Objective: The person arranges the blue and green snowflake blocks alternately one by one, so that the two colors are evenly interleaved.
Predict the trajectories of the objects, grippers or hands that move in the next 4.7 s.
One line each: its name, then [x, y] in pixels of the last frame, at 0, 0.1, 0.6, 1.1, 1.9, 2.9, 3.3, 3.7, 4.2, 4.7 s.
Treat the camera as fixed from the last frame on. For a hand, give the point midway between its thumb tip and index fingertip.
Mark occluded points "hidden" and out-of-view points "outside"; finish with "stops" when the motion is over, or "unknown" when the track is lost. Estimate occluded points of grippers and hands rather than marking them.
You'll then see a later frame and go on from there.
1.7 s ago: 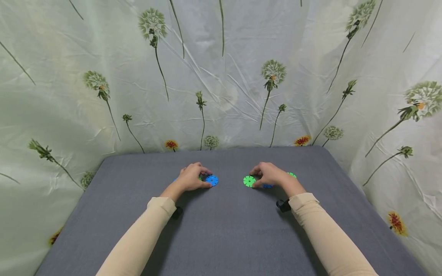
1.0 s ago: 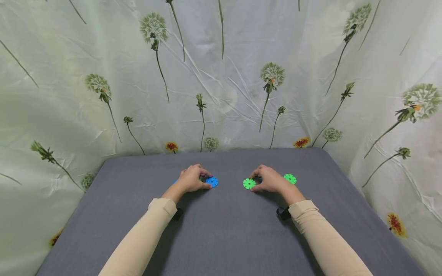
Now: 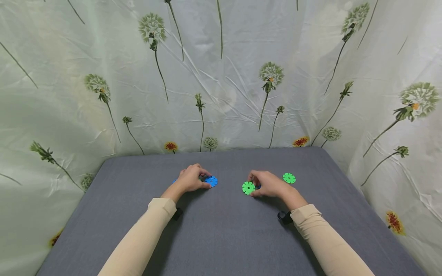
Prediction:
green snowflake block: [249, 188] [248, 188] [245, 190] [245, 192] [244, 192] [243, 187] [238, 180] [233, 178] [229, 180] [227, 180]
right hand: [248, 190] [247, 190] [243, 192] [243, 195] [241, 195] [240, 190] [234, 183] [229, 180] [225, 182] [223, 182]

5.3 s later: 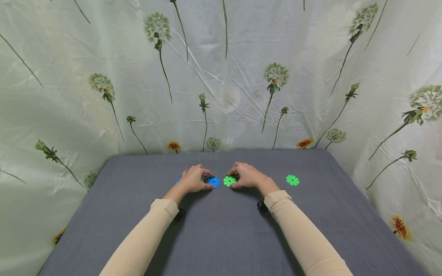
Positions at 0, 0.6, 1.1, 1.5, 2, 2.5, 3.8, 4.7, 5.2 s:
left hand: [212, 183] [212, 183] [216, 180] [223, 181] [230, 184] stops
right hand: [226, 183] [227, 181] [235, 181] [249, 185] [263, 191] [264, 192] [265, 192] [268, 195] [265, 191]

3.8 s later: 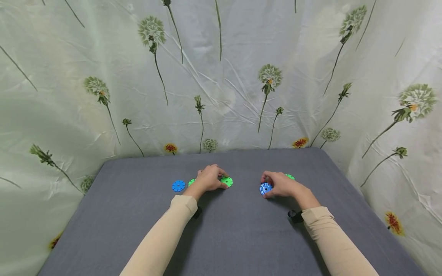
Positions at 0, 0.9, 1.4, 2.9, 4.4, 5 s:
blue snowflake block: [265, 189] [267, 190] [264, 188] [241, 181] stops
right hand: [261, 192] [264, 194] [262, 191] [238, 182] [268, 173] [285, 177]

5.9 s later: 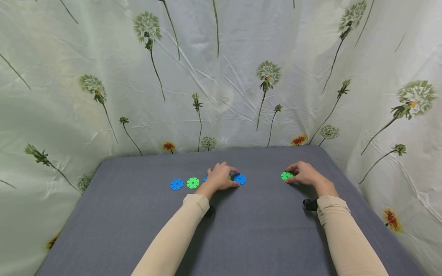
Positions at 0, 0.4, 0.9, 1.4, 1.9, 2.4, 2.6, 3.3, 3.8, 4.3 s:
green snowflake block: [287, 176] [287, 177] [287, 175] [288, 176] [287, 177] [275, 178] [269, 179] [254, 179] stops
right hand: [285, 178] [285, 179] [285, 177] [285, 178] [284, 179] [272, 179] [266, 180] [251, 180] stops

